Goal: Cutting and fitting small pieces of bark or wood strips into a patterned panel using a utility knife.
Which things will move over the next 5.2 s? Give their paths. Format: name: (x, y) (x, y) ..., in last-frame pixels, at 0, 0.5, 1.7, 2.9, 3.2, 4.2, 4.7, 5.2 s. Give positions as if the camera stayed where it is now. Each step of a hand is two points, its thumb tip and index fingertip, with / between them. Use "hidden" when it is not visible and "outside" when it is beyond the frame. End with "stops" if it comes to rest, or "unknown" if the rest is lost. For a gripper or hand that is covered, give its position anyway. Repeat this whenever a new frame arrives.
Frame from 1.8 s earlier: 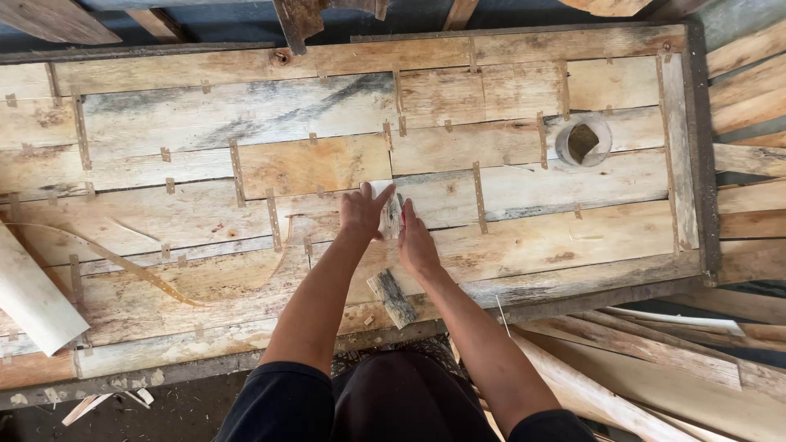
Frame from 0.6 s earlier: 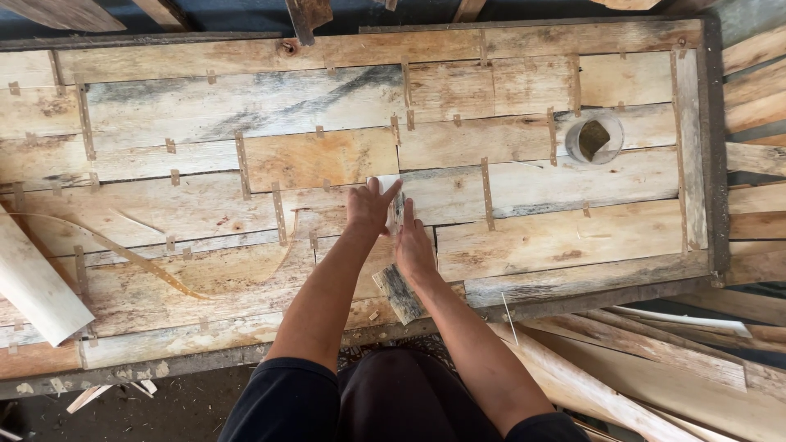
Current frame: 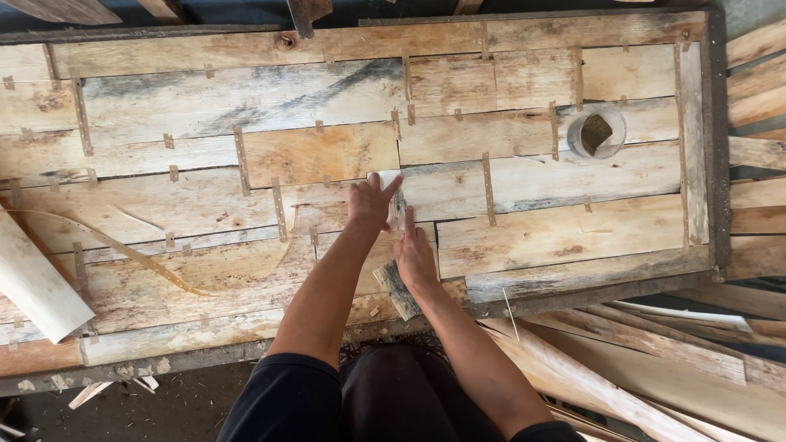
red utility knife: hidden hidden (415, 173) (418, 202) (427, 220) (434, 219) (406, 205) (401, 206)
left hand: (388, 234)/(400, 174) (388, 234)/(399, 174) (390, 231)/(384, 177) (391, 229)/(381, 183) (391, 228)/(381, 188) (413, 257)/(397, 223) (417, 257)/(392, 225) (414, 264)/(392, 227)
right hand: (402, 239)/(414, 206) (402, 253)/(414, 221) (399, 189)/(416, 179) (408, 217)/(418, 214) (415, 235)/(419, 236) (439, 229)/(435, 221) (417, 209)/(408, 198) (410, 213)/(405, 205)

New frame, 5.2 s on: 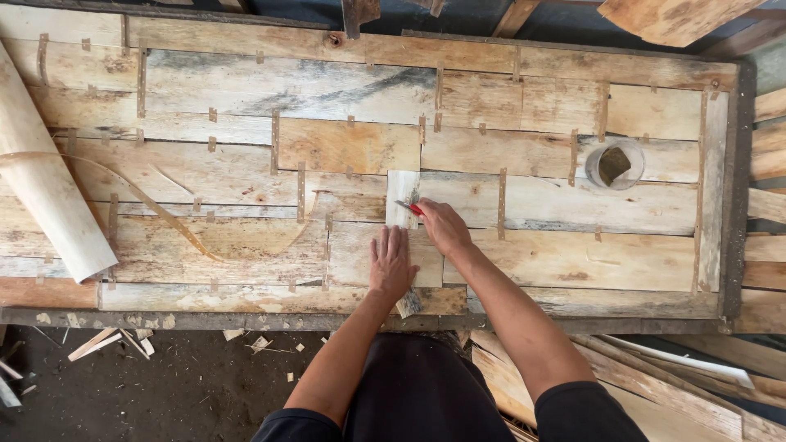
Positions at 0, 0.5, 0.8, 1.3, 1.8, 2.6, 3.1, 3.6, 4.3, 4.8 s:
red utility knife: (413, 209) (410, 211) (410, 212) (432, 206) (429, 196) (427, 192) (424, 193) hidden hidden hidden
left hand: (418, 267)/(402, 229) (413, 271)/(400, 227) (414, 271)/(400, 227) (407, 267)/(404, 225) (414, 257)/(407, 221) (408, 249)/(409, 220) stops
right hand: (420, 216)/(417, 208) (422, 220)/(417, 205) (421, 222)/(416, 206) (435, 216)/(437, 208) (427, 205)/(435, 183) (423, 201)/(433, 179) (422, 203)/(432, 179) (420, 206)/(431, 183) (420, 214)/(429, 191) (419, 220)/(429, 196)

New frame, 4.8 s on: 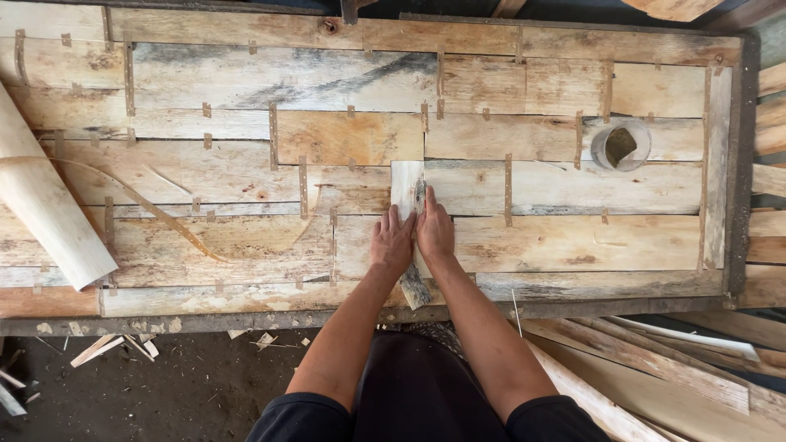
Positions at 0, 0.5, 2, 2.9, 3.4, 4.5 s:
left hand: (411, 239)/(412, 210) (410, 239)/(412, 210) (411, 241)/(412, 209) (411, 227)/(396, 202) (401, 209)/(390, 203) (395, 209)/(394, 204)
right hand: (423, 211)/(432, 186) (422, 219)/(432, 193) (423, 247)/(431, 219) (432, 232)/(438, 217) (424, 218)/(438, 209) (439, 224)/(439, 224)

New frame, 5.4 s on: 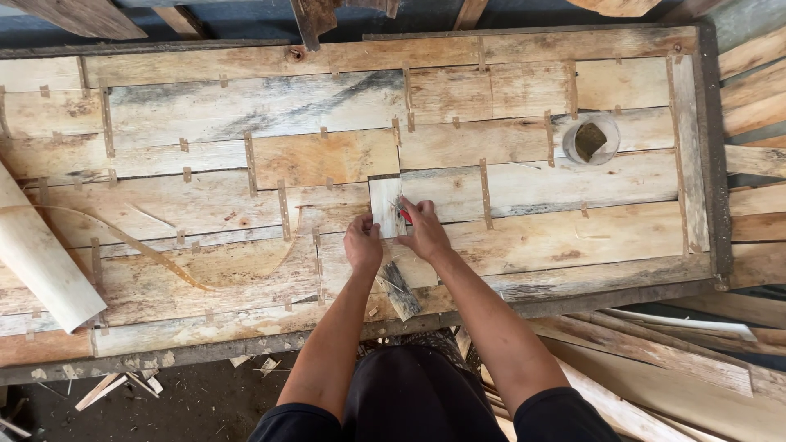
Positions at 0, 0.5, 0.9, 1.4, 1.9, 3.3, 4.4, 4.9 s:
red utility knife: (405, 215) (406, 214) (405, 212) (405, 212) (406, 211) (404, 210) (395, 228) (392, 226)
left hand: (376, 225)/(371, 217) (374, 227)/(367, 200) (386, 243)/(370, 198) (385, 236)/(369, 197) (382, 236)/(373, 199) (380, 233)/(373, 197) (375, 224)/(375, 199) (374, 223)/(375, 198)
right hand: (394, 245)/(403, 197) (393, 242)/(404, 196) (394, 238)/(403, 196) (393, 234)/(403, 195) (401, 230)/(401, 195) (398, 232)/(401, 193) (405, 229)/(393, 227) (401, 227)/(390, 226)

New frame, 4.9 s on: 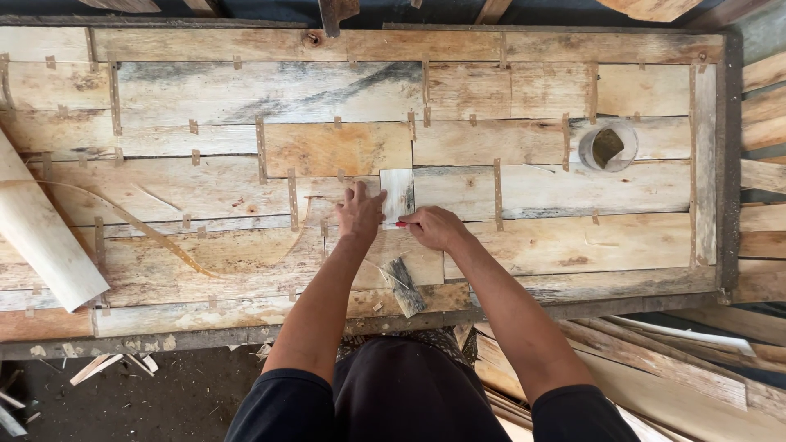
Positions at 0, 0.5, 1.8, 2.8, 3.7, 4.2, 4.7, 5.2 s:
red utility knife: (402, 223) (401, 224) (416, 223) (425, 222) (423, 220) (423, 218) (424, 207) (387, 216)
small white wood veneer piece: (397, 198) (396, 198) (396, 198) (397, 198) (398, 199) (398, 200) (392, 245) (358, 215)
left hand: (383, 219)/(386, 193) (382, 219)/(385, 193) (382, 219)/(385, 193) (382, 218)/(386, 192) (379, 220)/(378, 204) (390, 215)/(379, 209) (372, 229)/(381, 220) (336, 213)/(342, 201)
right hand: (411, 225)/(400, 223) (412, 224)/(399, 221) (426, 226)/(415, 223) (432, 225)/(424, 220) (416, 228)/(423, 227) (414, 227)/(419, 226) (406, 214)/(412, 206) (372, 229)/(373, 226)

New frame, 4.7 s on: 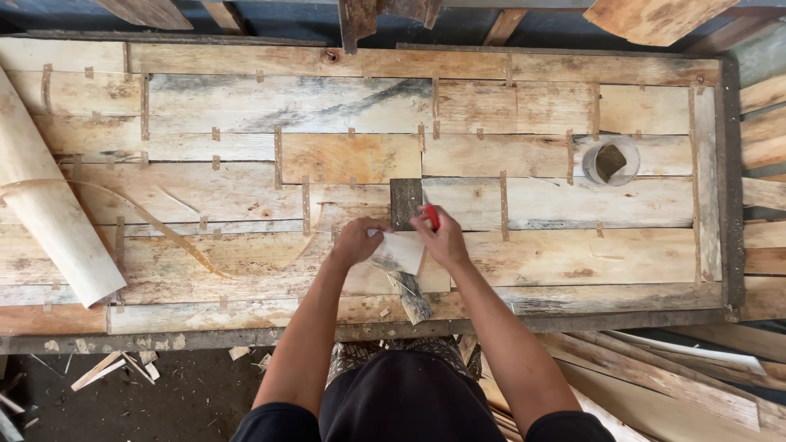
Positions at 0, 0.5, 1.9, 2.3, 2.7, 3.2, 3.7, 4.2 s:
red utility knife: (431, 215) (395, 223) (359, 197) (358, 196) (358, 195) (359, 199) hidden hidden
small white wood veneer piece: (399, 252) (367, 222) (335, 211) stops
left hand: (380, 236)/(389, 227) (346, 220)/(352, 208) (349, 221)/(350, 195) stops
right hand: (414, 221)/(419, 213) (380, 235)/(381, 233) (362, 228)/(365, 194) (362, 231)/(364, 195) (364, 230)/(363, 197) (361, 233)/(362, 196) (362, 240)/(363, 203) (365, 259)/(367, 221)

